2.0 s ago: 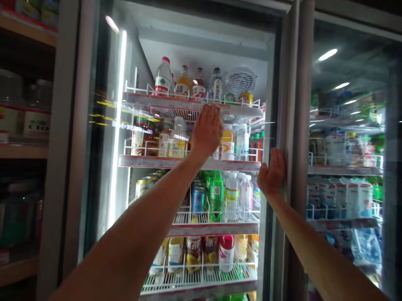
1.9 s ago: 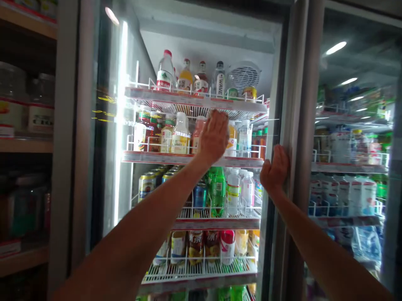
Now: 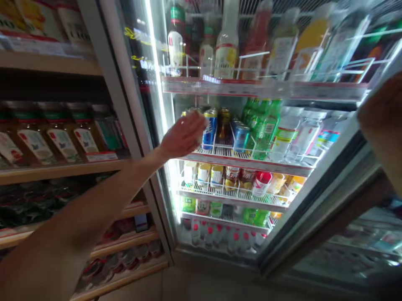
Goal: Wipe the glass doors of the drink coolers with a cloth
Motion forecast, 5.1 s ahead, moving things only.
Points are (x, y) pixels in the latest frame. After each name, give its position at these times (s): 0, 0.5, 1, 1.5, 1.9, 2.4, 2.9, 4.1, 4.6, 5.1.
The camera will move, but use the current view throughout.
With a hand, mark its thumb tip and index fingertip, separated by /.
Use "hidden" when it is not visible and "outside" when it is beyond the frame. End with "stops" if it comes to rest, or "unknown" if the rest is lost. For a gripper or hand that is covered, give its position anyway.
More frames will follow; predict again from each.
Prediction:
crumpled light cloth: (198, 120) (179, 83) (212, 113) (258, 150) (283, 144) (286, 178) (312, 135) (279, 196) (244, 176) (195, 135)
left hand: (199, 144)/(206, 128) (203, 122)/(205, 96) (214, 141)/(222, 125) (241, 154)/(259, 146) (265, 155)/(285, 145) (274, 179)/(293, 175) (306, 155)/(321, 139) (207, 194)/(213, 178) (187, 184)/(188, 166) (160, 179)/(160, 161)

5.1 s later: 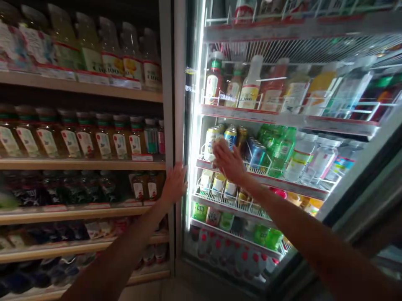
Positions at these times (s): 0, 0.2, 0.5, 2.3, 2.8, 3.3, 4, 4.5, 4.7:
crumpled light cloth: (220, 149) (193, 174) (190, 148) (302, 179) (292, 193) (285, 199) (274, 208) (260, 172) (246, 174)
left hand: (185, 182)/(187, 167) (178, 183)/(178, 168) (176, 182)/(177, 168) (230, 174)/(235, 161) (215, 176)/(220, 161) (207, 174)/(211, 159) (207, 175)/(212, 159) (196, 178)/(201, 163) (191, 183)/(196, 169)
right hand: (216, 171)/(208, 160) (200, 184)/(192, 178) (193, 173)/(183, 165) (322, 182)/(304, 173) (306, 199)/(287, 193) unknown

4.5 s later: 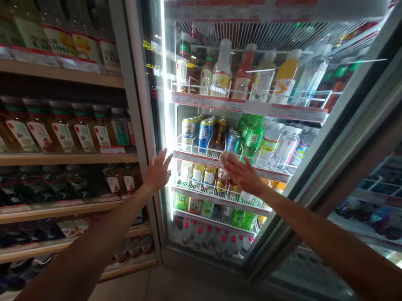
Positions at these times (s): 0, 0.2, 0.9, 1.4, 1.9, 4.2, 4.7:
crumpled light cloth: (227, 160) (216, 163) (193, 143) (192, 169) (187, 186) hidden hidden
left hand: (169, 169)/(174, 154) (164, 174)/(169, 160) (157, 174)/(163, 159) (158, 180)/(166, 166) (155, 177)/(164, 165) unknown
right hand: (231, 176)/(221, 166) (220, 177)/(211, 167) (194, 169)/(184, 159) (195, 182)/(186, 174) (194, 189)/(184, 182) unknown

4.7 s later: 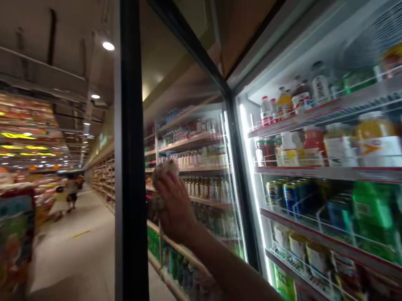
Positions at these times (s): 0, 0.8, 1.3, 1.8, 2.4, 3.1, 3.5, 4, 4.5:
crumpled light cloth: (165, 176) (206, 144) (201, 143) (197, 163) (220, 173) (193, 220) (197, 226) (218, 209) (233, 204)
framed glass cooler door: hidden (192, 197) (199, 203) (189, 201) (193, 208) (198, 215) (199, 215) (194, 217) (187, 215)
right hand: (162, 208)/(156, 183) (197, 150)/(199, 140) (198, 150)/(197, 140) (201, 170)/(196, 163) (216, 178)/(213, 169) (202, 223)/(192, 218) (207, 232)/(198, 227) (215, 221)/(211, 208) (227, 213)/(229, 201)

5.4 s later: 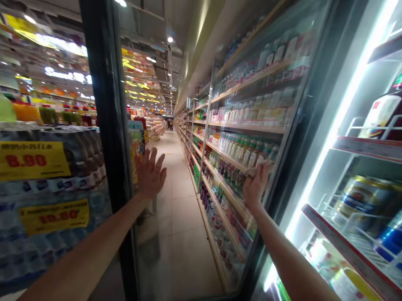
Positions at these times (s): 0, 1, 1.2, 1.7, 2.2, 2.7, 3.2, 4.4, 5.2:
crumpled light cloth: (262, 170) (213, 157) (139, 159) (178, 130) (211, 168) (233, 186) (225, 124) hidden (180, 214)
framed glass cooler door: (201, 155) (204, 168) (206, 170) (206, 160) (202, 165) (200, 170) (197, 170) (201, 167) (205, 169)
left hand: (164, 169)/(164, 156) (212, 177)/(218, 162) (159, 165)/(154, 145) (196, 155)/(194, 136) (207, 185)/(220, 175) (228, 174)/(227, 164) (230, 151)/(239, 137) unknown
right hand: (245, 179)/(254, 165) (229, 175)/(236, 159) (227, 176)/(236, 160) (261, 163)/(274, 154) (262, 164)/(273, 154) (262, 164)/(272, 154) (263, 165)/(272, 155) (263, 164)/(271, 154) (254, 152)/(265, 143)

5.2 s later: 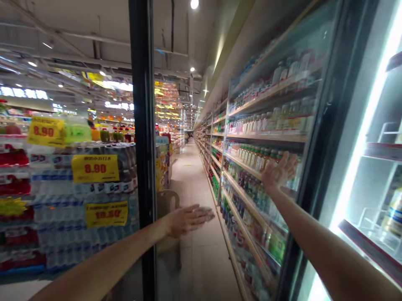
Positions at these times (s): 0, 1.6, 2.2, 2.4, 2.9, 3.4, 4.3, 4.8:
crumpled light cloth: (205, 214) (230, 147) (225, 187) (191, 130) (191, 117) (228, 136) (256, 159) (221, 125)
left hand: (194, 217)/(206, 213) (234, 170)/(240, 157) (217, 189)/(227, 184) (202, 153)/(206, 139) (203, 134)/(206, 117) (227, 149)/(236, 135) (249, 165)/(259, 159) (221, 139)/(229, 123)

